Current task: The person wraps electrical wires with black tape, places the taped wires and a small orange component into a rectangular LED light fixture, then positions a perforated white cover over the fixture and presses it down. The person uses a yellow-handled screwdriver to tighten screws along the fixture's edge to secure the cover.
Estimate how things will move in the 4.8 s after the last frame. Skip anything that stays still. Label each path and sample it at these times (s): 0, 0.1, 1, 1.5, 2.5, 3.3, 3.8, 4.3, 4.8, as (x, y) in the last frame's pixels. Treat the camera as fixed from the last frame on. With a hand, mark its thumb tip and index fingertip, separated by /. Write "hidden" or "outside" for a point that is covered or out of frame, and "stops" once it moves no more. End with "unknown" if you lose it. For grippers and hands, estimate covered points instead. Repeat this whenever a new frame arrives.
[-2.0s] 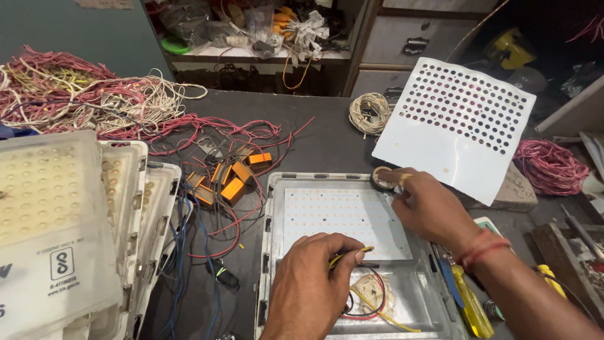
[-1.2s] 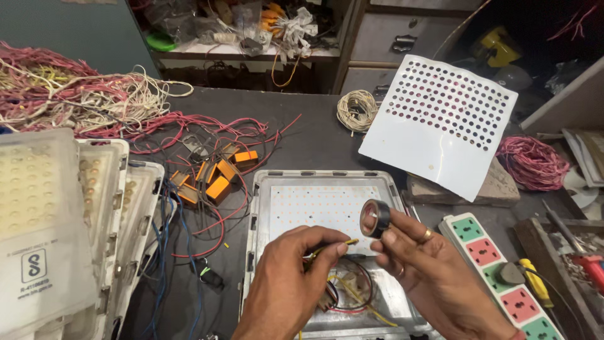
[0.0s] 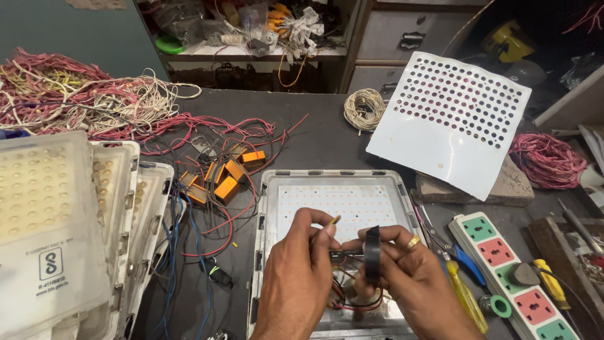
black electrical tape roll: (373, 255) (373, 258) (393, 236) (364, 244) (363, 258) (367, 232) (361, 225) (354, 242) (366, 228)
yellow wires with spliced ends: (321, 232) (318, 232) (328, 246) (328, 248) (329, 275) (332, 276) (323, 258) (327, 254) (325, 248)
left hand: (328, 227)/(325, 220) (328, 228)/(324, 222) (351, 242)/(349, 236) (351, 241)/(336, 234) (345, 247)/(343, 242) (351, 261)/(350, 254) (349, 243)/(343, 238) (333, 237)/(330, 239) (348, 237)/(344, 236)
right hand: (376, 251)/(366, 241) (372, 255)/(362, 243) (400, 232)/(391, 225) (371, 260)/(365, 256) (365, 286)/(365, 277) (401, 227)/(364, 227) (361, 254)/(357, 234) (373, 247)/(387, 236) (367, 256)/(365, 238)

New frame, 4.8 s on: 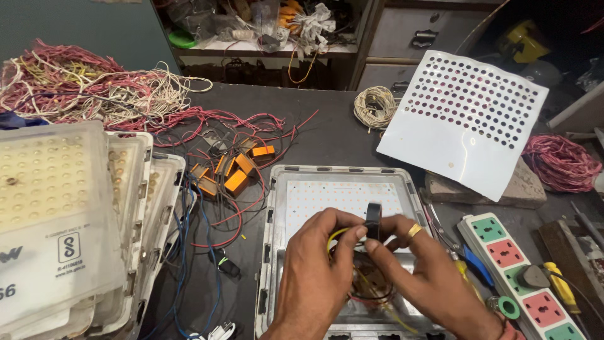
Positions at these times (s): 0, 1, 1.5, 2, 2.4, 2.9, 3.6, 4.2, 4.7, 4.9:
black electrical tape roll: (374, 223) (377, 210) (367, 217) (362, 240) (362, 233) (368, 221) (353, 242) (352, 255) (356, 227) (353, 227)
yellow wires with spliced ends: (332, 241) (336, 245) (342, 271) (345, 258) (339, 280) (335, 256) (321, 247) (327, 263) (325, 267) (319, 257)
left hand: (356, 231)/(352, 230) (356, 235)/(351, 231) (355, 235)/(353, 230) (343, 231)/(340, 226) (335, 234)/(347, 209) (358, 248)/(352, 196) (337, 229)/(331, 211) (337, 245)/(335, 210) (353, 256)/(336, 194) (347, 246)/(343, 211)
right hand: (374, 251)/(372, 233) (389, 231)/(372, 216) (379, 232)/(366, 219) (372, 245)/(360, 241) (384, 239)/(375, 238) (407, 225)/(371, 214) (352, 263)/(348, 246) (362, 267)/(357, 274) (388, 237)/(365, 227) (363, 257)/(350, 228)

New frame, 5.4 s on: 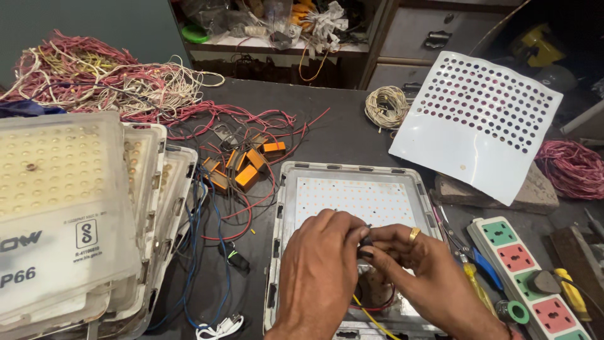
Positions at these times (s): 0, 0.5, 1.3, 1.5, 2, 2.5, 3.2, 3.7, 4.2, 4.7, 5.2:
black electrical tape roll: (367, 242) (376, 244) (411, 233) (419, 231) (441, 224) (460, 207) (372, 147) stops
yellow wires with spliced ends: (356, 297) (358, 297) (340, 281) (336, 277) (338, 276) (342, 276) (334, 279) (337, 276) (356, 251) (382, 213) (329, 277)
left hand: (357, 234)/(353, 232) (361, 231)/(359, 230) (352, 221)/(342, 224) (357, 229)/(350, 229) (354, 235)/(349, 238) (353, 233)/(349, 233) (352, 232)/(352, 236) (351, 228)/(351, 227) (361, 241)/(346, 254) (356, 220)/(372, 241) (357, 243)/(353, 275)
right hand: (375, 257)/(367, 240) (376, 243)/(378, 247) (362, 269)/(364, 263) (427, 226)/(427, 224) (416, 229)/(436, 211) (438, 214)/(459, 195) (372, 144)/(374, 135) (357, 291)/(355, 282) (376, 262)/(369, 253) (414, 224)/(397, 214) (342, 289)/(330, 248)

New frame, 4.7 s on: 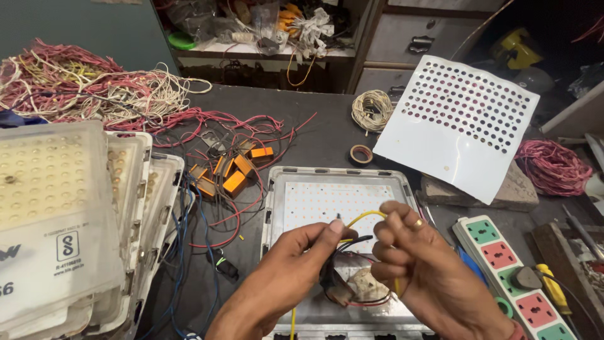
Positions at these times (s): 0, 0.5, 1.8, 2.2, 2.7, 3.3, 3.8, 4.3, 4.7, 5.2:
yellow wires with spliced ends: (368, 214) (316, 279) (313, 263) (300, 238) (291, 238) (295, 247) (294, 272) (284, 279) (295, 280) (296, 299)
small orange capacitor: hidden hidden hidden hidden (310, 223) (317, 236) (316, 242) (319, 259) hidden hidden
small orange capacitor: (338, 291) hidden (315, 249) (317, 238) (320, 229) (323, 243) (320, 269) hidden hidden hidden
left hand: (341, 222)/(359, 242) (343, 244)/(340, 276) (306, 197)/(312, 186) (312, 211)/(306, 190) (312, 241)/(296, 207) (321, 251)/(303, 230) (323, 299)/(306, 275) (308, 303)/(297, 290) (306, 279)/(294, 273) (306, 278)/(300, 271)
right hand: (399, 224)/(382, 215) (330, 291)/(318, 250) (325, 306)/(311, 303) (324, 280)/(310, 258) (320, 292)/(310, 277) (307, 307)/(301, 297) (351, 272)/(357, 266) (323, 290)/(316, 247) (346, 309)/(349, 283) (323, 284)/(321, 274)

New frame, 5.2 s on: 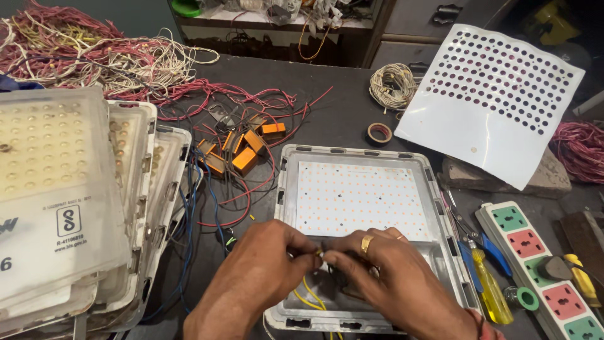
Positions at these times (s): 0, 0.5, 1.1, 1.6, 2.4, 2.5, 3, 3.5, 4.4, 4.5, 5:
rectangular LED light fixture: (364, 232) (364, 232) (364, 232) (364, 232) (364, 232) (364, 232) (364, 232) (364, 232) (376, 200) (380, 194) (375, 189)
yellow wires with spliced ends: (307, 279) (320, 287) (317, 290) (324, 296) (318, 305) (321, 308) (321, 305) (319, 300) (379, 281) stops
small orange capacitor: hidden hidden (347, 267) (357, 264) (359, 274) (358, 276) (360, 268) (360, 268) (363, 212) (366, 204) (363, 202)
small orange capacitor: hidden hidden hidden (357, 282) (360, 298) (360, 299) (368, 296) (368, 296) (384, 239) (389, 229) (386, 221)
left hand: (318, 257)/(311, 250) (321, 255)/(319, 249) (318, 274)/(316, 264) (325, 263)/(330, 240) (328, 259)/(318, 258) (331, 264)/(320, 261) (332, 263)/(319, 256) (335, 260)/(327, 249) (340, 304)/(339, 180) (339, 297)/(334, 182) (341, 280)/(342, 176)
right hand: (337, 264)/(334, 253) (334, 259)/(335, 244) (337, 300)/(334, 268) (363, 299)/(355, 258) (370, 292)/(377, 259) (372, 296)/(382, 263) outside (414, 328)/(406, 331) (456, 284)/(449, 281) (464, 271)/(454, 267) (354, 299)/(374, 260)

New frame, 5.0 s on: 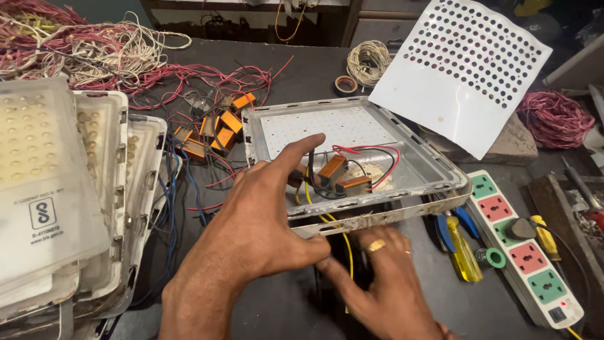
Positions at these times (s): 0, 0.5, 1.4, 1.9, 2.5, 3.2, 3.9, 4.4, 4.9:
rectangular LED light fixture: (345, 158) (340, 162) (333, 163) (331, 175) stops
yellow wires with spliced ends: (340, 229) (329, 248) (329, 272) (296, 277) (325, 280) stops
small orange capacitor: (331, 170) (329, 180) (323, 188) (322, 203) (328, 198) (332, 197) (334, 196) (335, 203) (336, 210)
small orange capacitor: (354, 186) (352, 196) (343, 205) (342, 219) (342, 219) (342, 219) (342, 219) (342, 219) hidden
left hand: (313, 245)/(311, 146) (314, 259)/(319, 174) (316, 252)/(308, 182) (295, 217)/(303, 211) (327, 202)/(323, 192) (331, 215)/(329, 190) (332, 204)/(323, 192) (326, 209)/(340, 188) (347, 223)/(349, 202)
right hand: (330, 265)/(348, 227) (338, 270)/(325, 276) (325, 258)/(328, 276) (282, 287)/(292, 293) (360, 214)/(363, 199) (374, 189)/(366, 177) (369, 211)/(356, 187) (361, 208)/(353, 181) (358, 203)/(356, 193)

